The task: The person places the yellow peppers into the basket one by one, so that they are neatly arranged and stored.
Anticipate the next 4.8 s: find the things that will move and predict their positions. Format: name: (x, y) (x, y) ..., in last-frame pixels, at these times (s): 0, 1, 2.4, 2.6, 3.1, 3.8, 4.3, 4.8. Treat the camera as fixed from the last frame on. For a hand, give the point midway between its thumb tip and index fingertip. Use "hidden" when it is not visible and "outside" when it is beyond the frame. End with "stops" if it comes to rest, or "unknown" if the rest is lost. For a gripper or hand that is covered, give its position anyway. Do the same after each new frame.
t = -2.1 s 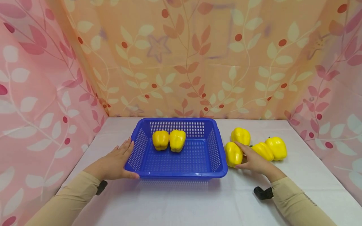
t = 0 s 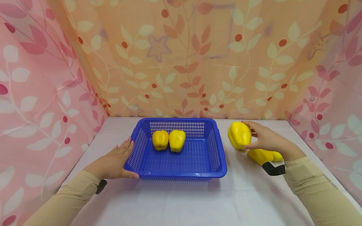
yellow bell pepper: (239, 135) (219, 127) (198, 128) (195, 128) (193, 130) (193, 135) (193, 137) (192, 140)
right hand: (242, 135) (220, 127) (198, 128) (196, 128) (193, 130) (194, 135) (193, 136) (193, 140)

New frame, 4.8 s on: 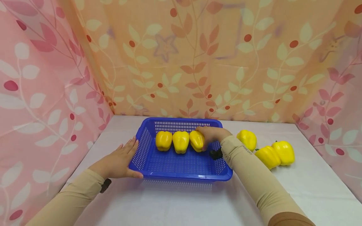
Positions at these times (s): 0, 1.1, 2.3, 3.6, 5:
right hand: (198, 141) (198, 140) (200, 134) (219, 126) (266, 137)

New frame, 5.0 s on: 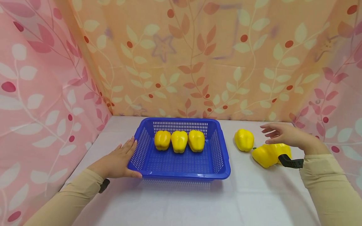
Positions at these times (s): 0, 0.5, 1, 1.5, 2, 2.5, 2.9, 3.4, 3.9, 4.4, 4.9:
yellow bell pepper: (265, 156) (265, 156) (265, 156) (263, 158) (259, 161) stops
right hand: (263, 136) (268, 144) (267, 148) (267, 155) (263, 159) (261, 159) (260, 159) stops

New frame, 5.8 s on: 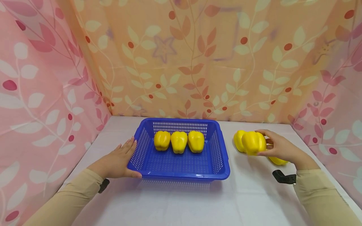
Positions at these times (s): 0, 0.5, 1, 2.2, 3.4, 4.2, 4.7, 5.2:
yellow bell pepper: (253, 143) (244, 132) (229, 128) (188, 136) (165, 147) (164, 155) (165, 159) (166, 161)
right hand: (255, 143) (246, 132) (231, 128) (188, 136) (164, 147) (163, 155) (165, 160) (166, 161)

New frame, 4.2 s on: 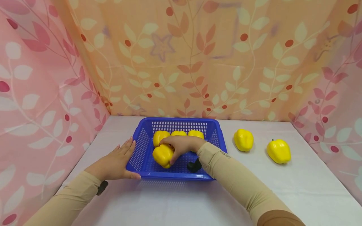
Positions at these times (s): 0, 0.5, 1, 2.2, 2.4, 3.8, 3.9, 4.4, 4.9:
yellow bell pepper: (163, 156) (165, 160) (165, 162) (159, 163) stops
right hand: (163, 156) (164, 160) (165, 162) (163, 160) (163, 158) (180, 143) (181, 143) (199, 137) (220, 131)

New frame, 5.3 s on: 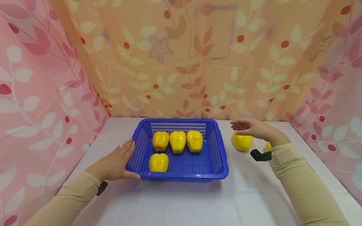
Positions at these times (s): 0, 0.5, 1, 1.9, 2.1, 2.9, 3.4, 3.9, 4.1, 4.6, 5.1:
yellow bell pepper: (242, 141) (242, 141) (242, 141) (242, 141) (242, 141) (241, 139) (241, 139) (242, 138) (243, 136) (242, 131) (236, 124)
right hand: (233, 129) (243, 130) (247, 131) (245, 133) (244, 135) (245, 139) (244, 139) (245, 137) (246, 135) (246, 130) (240, 124)

